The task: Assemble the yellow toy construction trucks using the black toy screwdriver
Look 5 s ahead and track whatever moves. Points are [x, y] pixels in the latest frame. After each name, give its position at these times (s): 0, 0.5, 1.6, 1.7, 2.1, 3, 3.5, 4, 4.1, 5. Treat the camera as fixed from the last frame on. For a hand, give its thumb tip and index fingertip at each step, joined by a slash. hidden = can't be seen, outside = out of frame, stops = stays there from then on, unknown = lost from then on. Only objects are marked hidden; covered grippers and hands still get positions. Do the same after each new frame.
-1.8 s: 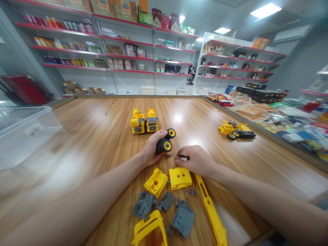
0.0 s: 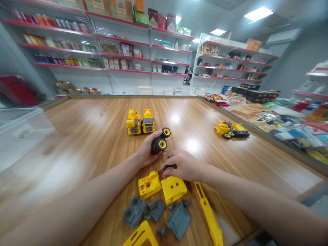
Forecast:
black toy chassis with wheels: [160, 142] [163, 146] [164, 149] [165, 149] [166, 149] stops
black toy screwdriver: [171, 167] [190, 140] [190, 144] [189, 145] [188, 145] [188, 147] stops
small gray toy screw: [168, 151] [175, 143] [174, 142] [174, 142] [176, 142] [176, 145] [176, 145] hidden hidden hidden
left hand: [161, 131]/[165, 135] [166, 136]/[169, 139] [170, 139]/[172, 140] [170, 139]/[172, 141] [172, 141]/[172, 140] [174, 144]/[172, 139] stops
right hand: [164, 174]/[160, 170] [177, 144]/[175, 144] [182, 141]/[180, 143] [181, 143]/[180, 144] [181, 144]/[179, 144] [180, 145]/[180, 150] [180, 146]/[181, 152] [180, 147]/[179, 149] [180, 147]/[179, 148] [180, 146]/[182, 153]

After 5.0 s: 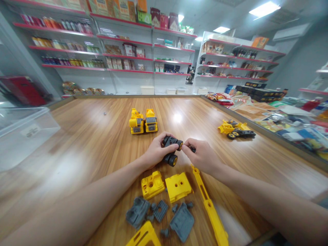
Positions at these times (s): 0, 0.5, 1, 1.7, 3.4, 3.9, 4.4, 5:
black toy screwdriver: [191, 149] [191, 150] [191, 150] [191, 157] [184, 153] [185, 152] [186, 152] [183, 160]
left hand: [179, 146]/[176, 140] [179, 146]/[176, 140] [180, 146]/[176, 140] [170, 136]/[172, 134] unknown
right hand: [183, 146]/[185, 153] [183, 149]/[185, 154] [183, 148]/[186, 159] [185, 144]/[183, 154] [179, 153]/[173, 149] [178, 153]/[172, 149] [180, 153]/[178, 149] [176, 161]/[173, 152]

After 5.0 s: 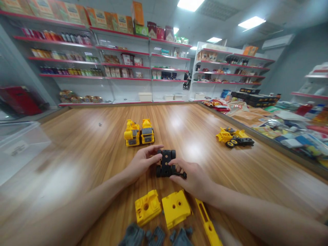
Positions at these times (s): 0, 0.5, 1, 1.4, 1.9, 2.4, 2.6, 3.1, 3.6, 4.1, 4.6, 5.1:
black toy chassis with wheels: [166, 163] [162, 160] [161, 163] [163, 168] [163, 177] [158, 179] stops
black toy screwdriver: [181, 175] [173, 180] [155, 218] [172, 191] [186, 168] [185, 171] [173, 220] hidden hidden hidden hidden [171, 188]
yellow toy truck cab: outside outside outside outside [165, 168] [154, 150] [152, 144] [152, 145] [154, 147] [154, 143] [155, 142] [153, 146]
gray toy cab seat insert: [133, 236] [133, 236] [133, 236] [133, 236] [133, 236] [133, 236] [133, 236] [133, 236] outside [131, 242] [118, 241] [150, 189]
left hand: [162, 156]/[165, 147] [162, 151]/[164, 147] [164, 152]/[166, 148] [166, 156]/[167, 151] [166, 162]/[167, 154] [158, 152]/[158, 151] [156, 148]/[155, 144] [156, 150]/[152, 144] [151, 148]/[155, 142] [153, 146]/[156, 146] stops
right hand: [173, 177]/[170, 166] [172, 182]/[164, 178] [154, 225]/[148, 215] outside [176, 166]/[174, 165] [174, 172]/[171, 168] [171, 227]/[167, 221] [154, 239]/[147, 234] outside/[151, 245] outside/[149, 244] outside/[139, 240] [158, 196]/[155, 192]

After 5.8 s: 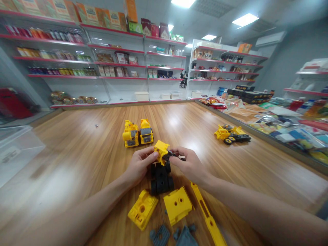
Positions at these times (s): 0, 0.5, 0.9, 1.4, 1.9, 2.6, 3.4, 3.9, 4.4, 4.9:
black toy screwdriver: [179, 156] [177, 163] [179, 159] [182, 153] [182, 159] [178, 164] [182, 153] [182, 151] [180, 157] [180, 161]
yellow toy truck cab: [161, 152] [154, 149] [156, 149] [158, 145] [160, 147] [155, 152] [162, 152] [163, 153] [163, 157] [159, 152]
gray toy cab seat insert: [168, 156] [164, 156] [167, 152] [169, 147] [169, 149] [166, 152] [168, 152] [166, 151] [164, 151] [161, 150]
left hand: [159, 154]/[163, 150] [148, 147]/[158, 146] [150, 147]/[156, 148] [156, 150]/[159, 152] [158, 154]/[161, 154] [157, 162]/[159, 157] [161, 160]/[164, 156] [161, 159]/[163, 160] [163, 170]/[161, 147] [156, 155]/[158, 138]
right hand: [171, 157]/[167, 158] [174, 163]/[167, 156] [175, 160]/[169, 153] [177, 152]/[171, 145] [175, 158]/[170, 154] [173, 163]/[165, 159] [170, 155]/[171, 150] [169, 155]/[170, 155] [169, 163]/[166, 161] [170, 162]/[163, 153]

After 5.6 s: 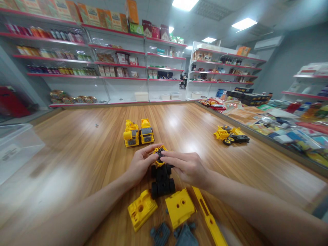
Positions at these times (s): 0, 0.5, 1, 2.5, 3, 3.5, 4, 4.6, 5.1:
black toy chassis with wheels: [162, 181] [162, 179] [167, 165] [166, 156] stops
black toy screwdriver: hidden hidden hidden [172, 184] [175, 169] [178, 168] [175, 168] [173, 174] [177, 171]
yellow toy truck cab: [159, 155] [152, 146] [149, 140] [149, 155] [149, 166] [152, 167] [153, 173] [151, 172] [151, 178]
gray toy cab seat insert: [160, 156] [154, 147] hidden hidden [145, 166] [147, 168] [148, 173] [147, 172] [146, 177]
small gray toy grille: [161, 234] [161, 234] [161, 234] [162, 180] [163, 163] [164, 165] [162, 175] stops
left hand: [160, 154]/[162, 145] [149, 146]/[150, 139] [148, 145]/[152, 137] [144, 147]/[157, 149] [147, 157]/[160, 162] [150, 158]/[162, 166] [154, 165]/[164, 172] [151, 162]/[164, 168] [152, 168]/[162, 179]
right hand: [176, 164]/[161, 159] [166, 191]/[161, 180] [168, 173]/[168, 167] [168, 186]/[167, 184] [169, 173]/[161, 164] [172, 169]/[163, 165] [165, 170]/[163, 167] [163, 184]/[159, 167] [167, 175]/[167, 178]

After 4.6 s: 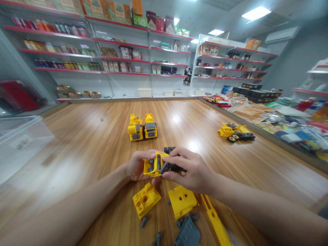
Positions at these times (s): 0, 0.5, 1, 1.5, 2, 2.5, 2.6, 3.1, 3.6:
black toy screwdriver: [177, 168] [181, 165] [181, 164] [180, 167] [184, 164] [177, 187] [176, 184] [168, 203] [181, 175]
gray toy cab seat insert: [152, 165] [151, 170] [152, 170] [154, 171] [159, 167] [155, 162] [153, 161] [153, 166] [154, 168]
small gray toy grille: [165, 167] [166, 168] [166, 167] [167, 168] [167, 165] [164, 160] [161, 160] [161, 164] [162, 167]
small gray toy screw: [170, 202] [170, 202] [170, 202] [170, 202] [170, 202] [170, 202] [170, 202] [167, 186] [165, 170]
left hand: [156, 156]/[168, 162] [157, 161]/[166, 172] [157, 161]/[168, 170] [156, 162]/[167, 169] [156, 163]/[169, 166] [155, 153]/[167, 162] [156, 150]/[165, 162] [158, 155]/[166, 166] [157, 158]/[165, 166]
right hand: [167, 176]/[163, 160] [171, 168]/[171, 171] [170, 166]/[166, 158] [172, 167]/[165, 163] [174, 165]/[171, 163] [180, 196]/[183, 192] [179, 190]/[181, 188] [168, 210]/[171, 200] [171, 179]/[167, 179]

